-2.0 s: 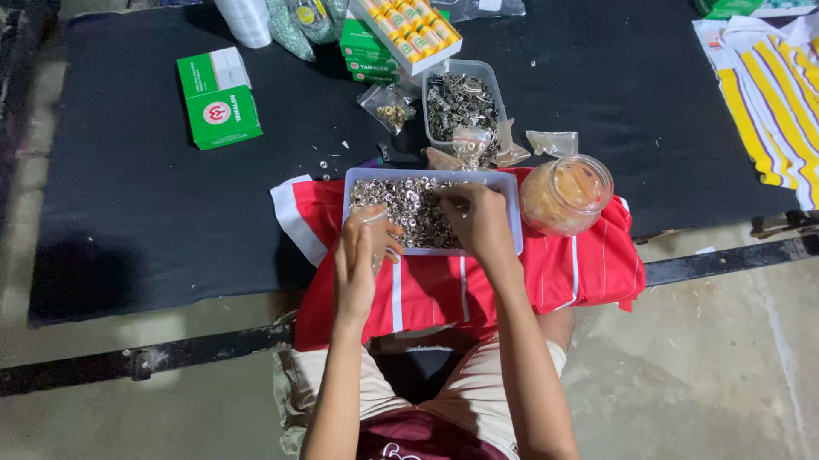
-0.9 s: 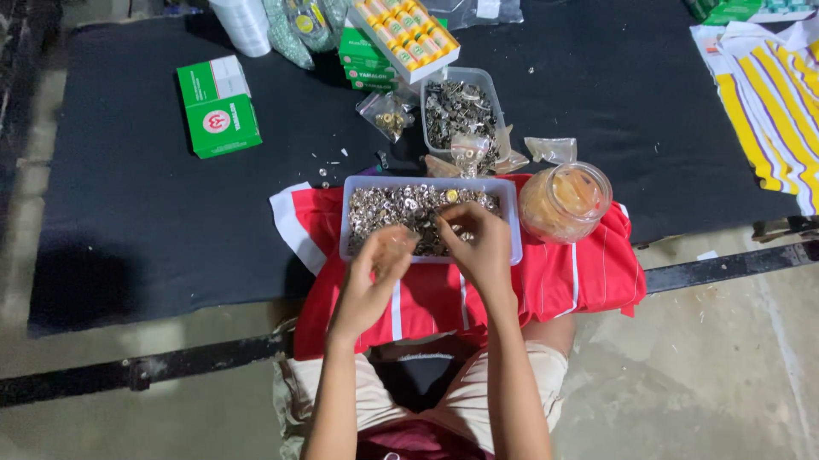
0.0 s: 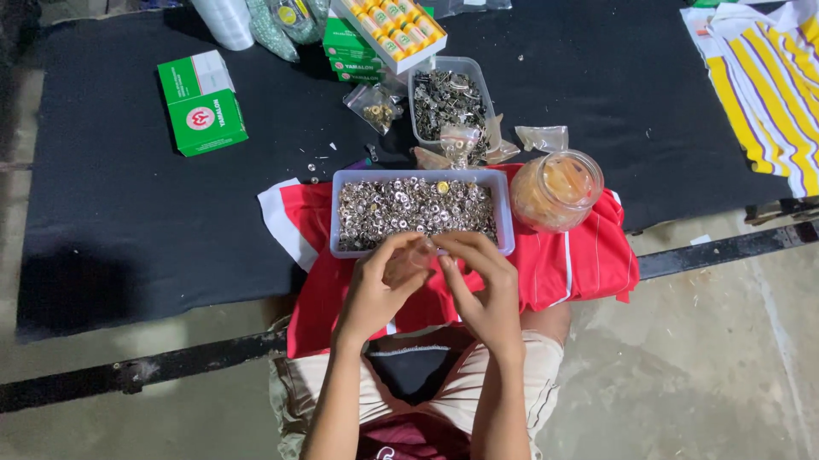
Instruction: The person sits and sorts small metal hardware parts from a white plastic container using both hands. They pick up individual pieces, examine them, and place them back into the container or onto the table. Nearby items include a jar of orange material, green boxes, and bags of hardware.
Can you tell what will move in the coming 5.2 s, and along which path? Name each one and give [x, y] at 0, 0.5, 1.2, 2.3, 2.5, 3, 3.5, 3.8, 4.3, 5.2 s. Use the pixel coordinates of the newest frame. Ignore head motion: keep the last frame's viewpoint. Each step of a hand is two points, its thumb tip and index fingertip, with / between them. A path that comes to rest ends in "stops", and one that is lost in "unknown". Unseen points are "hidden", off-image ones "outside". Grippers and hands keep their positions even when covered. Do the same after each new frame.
small clear plastic zip bag: [409, 261] [389, 204] [394, 204] [402, 209] [402, 209] [401, 208] [384, 195] [393, 200] stops
left hand: [429, 279]/[426, 239] [394, 202]/[397, 183] [415, 211]/[415, 197] [421, 216]/[419, 194] [422, 216]/[422, 191] [423, 210]/[421, 194] [407, 193]/[396, 169] [408, 211]/[410, 182] [404, 196]/[403, 182] [418, 207]/[409, 172]
right hand: [440, 255]/[430, 240] [424, 206]/[431, 194] [423, 215]/[418, 197] [427, 203]/[426, 198] [429, 204]/[429, 198] [430, 195]/[431, 191] [423, 219]/[423, 212] [425, 216]/[424, 210] [416, 219]/[413, 213] [426, 219]/[421, 213]

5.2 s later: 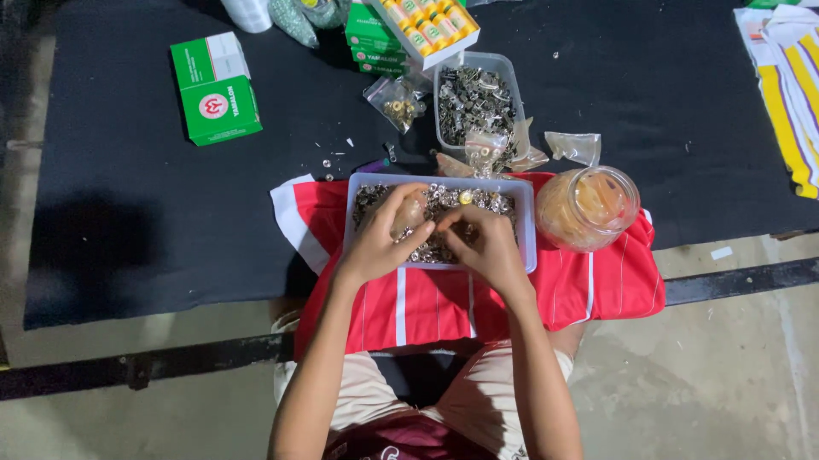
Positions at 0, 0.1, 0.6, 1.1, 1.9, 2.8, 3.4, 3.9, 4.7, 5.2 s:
small clear plastic zip bag: [409, 213] [409, 217] [421, 229] [391, 204] [409, 210] [406, 189] [372, 184] [387, 187] [404, 205] [387, 188]
left hand: [436, 226]/[429, 187] [433, 233]/[433, 188] [449, 248]/[449, 196] [406, 198]/[405, 198] [415, 206]/[425, 201] [417, 181]/[428, 179] [355, 166]/[386, 161] [413, 194]/[405, 166] [428, 220]/[415, 197] [398, 171]/[404, 178]
right hand: [443, 236]/[438, 229] [455, 218]/[449, 214] [447, 228]/[447, 219] [444, 222]/[441, 206] [446, 224]/[443, 212] [438, 226]/[435, 215] [387, 252]/[383, 212] [413, 240]/[412, 227] [440, 238]/[461, 192] [411, 218]/[411, 206]

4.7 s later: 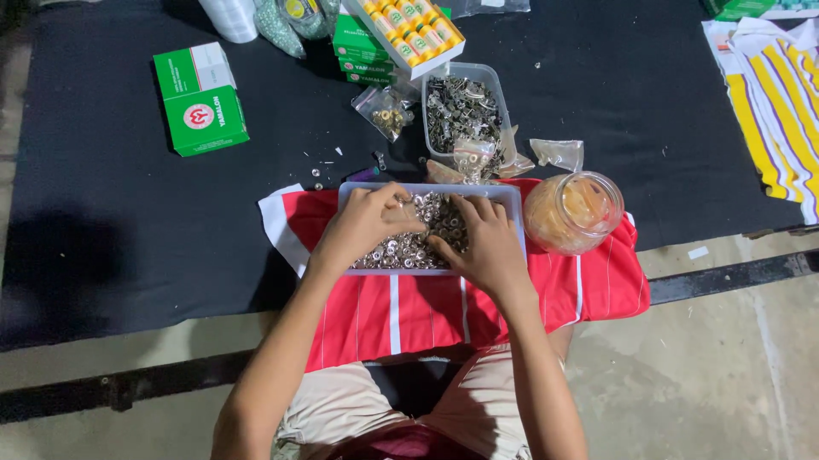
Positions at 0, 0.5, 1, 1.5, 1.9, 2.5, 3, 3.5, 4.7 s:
small clear plastic zip bag: [398, 211] [381, 194] [385, 196] [387, 205] [392, 209] [383, 202] [386, 201] [393, 211] [395, 213]
left hand: [422, 226]/[409, 204] [392, 177]/[397, 184] [408, 192]/[392, 185] [404, 219]/[399, 167] [386, 220]/[406, 182] [396, 205]/[405, 181] [404, 205]/[406, 178] [420, 232]/[412, 193] [385, 227]/[414, 182]
right hand: [433, 244]/[453, 198] [403, 224]/[403, 212] [406, 230]/[401, 217] [411, 223]/[405, 211] [410, 220]/[403, 210] [409, 216]/[406, 198] [415, 207]/[417, 195] [428, 197]/[429, 195] [412, 230]/[398, 218]

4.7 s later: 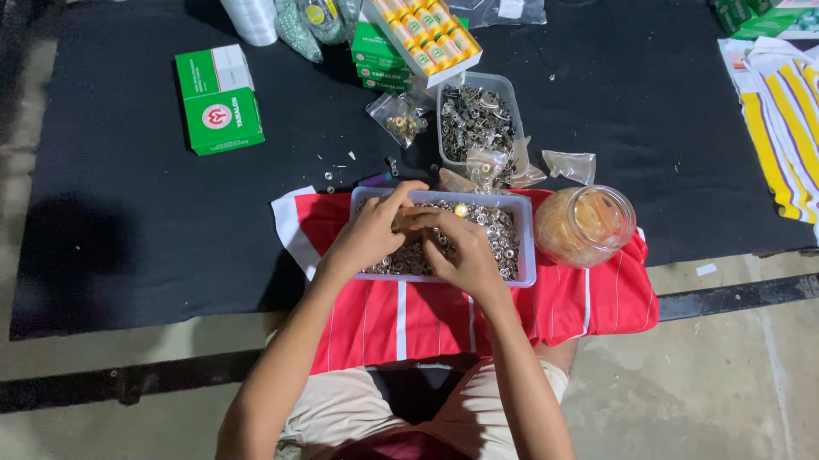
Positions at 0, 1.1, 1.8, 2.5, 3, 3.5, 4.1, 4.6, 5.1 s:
small clear plastic zip bag: [406, 220] [394, 202] [375, 191] [398, 213] [391, 208] hidden hidden hidden [398, 222]
left hand: [396, 234]/[425, 190] [409, 204]/[411, 179] [392, 186]/[383, 165] [396, 223]/[410, 193] [393, 211]/[406, 185] [405, 220]/[400, 218] [386, 227]/[390, 211] [394, 212]/[400, 209] [420, 213]/[432, 207]
right hand: [423, 238]/[410, 226] [438, 208]/[438, 203] [402, 237]/[393, 222] [421, 224]/[422, 210] [423, 219]/[429, 209] [430, 214]/[424, 205] [428, 217]/[421, 209] [429, 212]/[421, 205] [443, 210]/[422, 200]

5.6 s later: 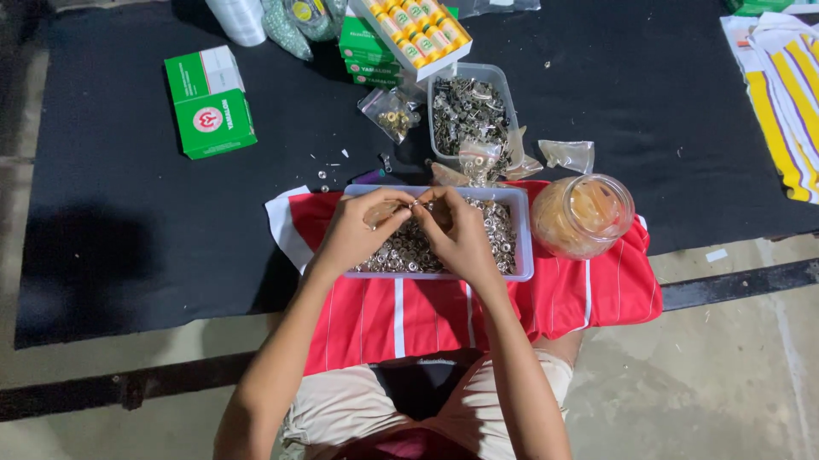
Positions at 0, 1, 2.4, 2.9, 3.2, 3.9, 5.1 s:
small clear plastic zip bag: [383, 213] [379, 210] [384, 211] [395, 222] [398, 221] [399, 220] [369, 198]
left hand: [409, 215]/[416, 201] [402, 208]/[402, 167] [406, 213]/[408, 157] [415, 232]/[418, 171] [411, 244]/[417, 172] [409, 231]/[411, 173] [397, 199]/[373, 151]
right hand: [416, 212]/[420, 204] [428, 213]/[410, 188] [422, 217]/[420, 207] [421, 219]/[417, 208] [428, 220]/[412, 189] [432, 212]/[415, 190] [413, 266]/[409, 257]

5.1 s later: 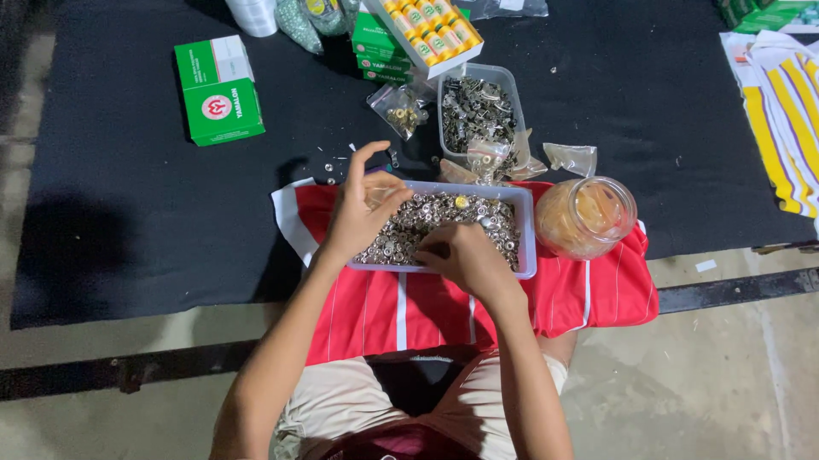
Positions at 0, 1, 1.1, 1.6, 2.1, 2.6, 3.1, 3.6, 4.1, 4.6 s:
small clear plastic zip bag: [380, 190] [402, 216] [405, 216] [400, 215] [400, 214] [408, 231] [385, 192] [370, 186] [383, 192] [386, 194]
left hand: [408, 193]/[387, 144] [411, 227]/[429, 204] [418, 227]/[431, 207] [421, 221]/[430, 209] [423, 228]/[433, 199] [416, 248]/[443, 188] [397, 185]/[403, 179] [392, 178]/[389, 182] [404, 191]/[396, 189] [406, 191]/[401, 190]
right hand: [421, 259]/[417, 251] [427, 228]/[426, 216] [429, 224]/[426, 213] [436, 218]/[430, 203] [434, 225]/[431, 212] [418, 237]/[414, 229] [411, 242]/[413, 221] [382, 252]/[381, 241] [398, 240]/[395, 235] [406, 233]/[399, 223]

